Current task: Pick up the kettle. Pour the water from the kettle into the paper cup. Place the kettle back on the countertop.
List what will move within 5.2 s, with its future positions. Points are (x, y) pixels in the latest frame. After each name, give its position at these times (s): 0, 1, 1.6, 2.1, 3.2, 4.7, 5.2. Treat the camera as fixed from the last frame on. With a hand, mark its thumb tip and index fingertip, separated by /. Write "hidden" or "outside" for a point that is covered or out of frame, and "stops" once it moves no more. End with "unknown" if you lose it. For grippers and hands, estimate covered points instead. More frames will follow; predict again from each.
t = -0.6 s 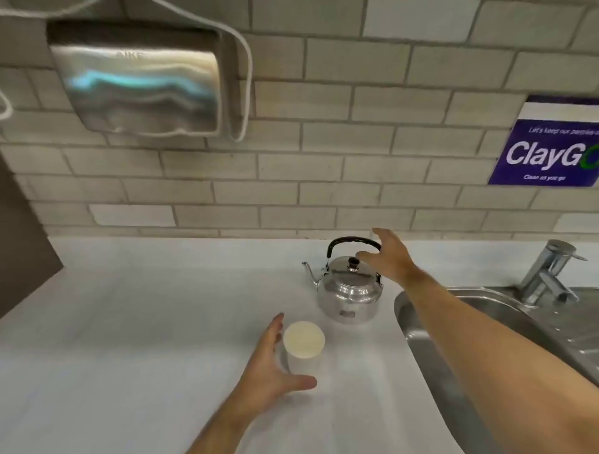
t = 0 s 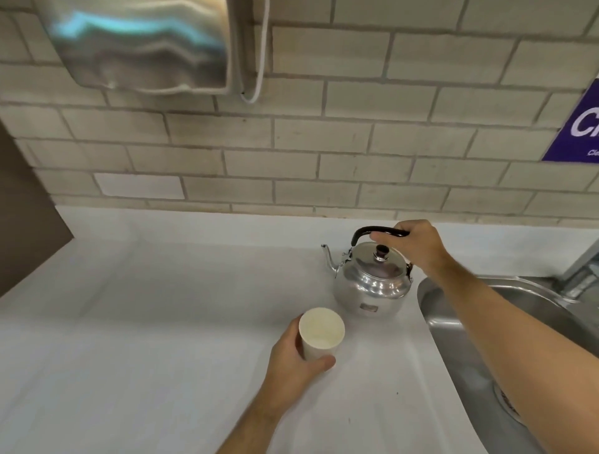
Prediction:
silver metal kettle with black handle: (373, 280) (418, 335) (422, 327) (431, 326) (444, 326) (410, 315) (371, 275)
right hand: (370, 235)/(392, 247) (376, 281)/(412, 280) (370, 278)/(408, 274) (374, 277)/(408, 272) (382, 278)/(423, 269) (395, 250)/(431, 261) (365, 223)/(392, 239)

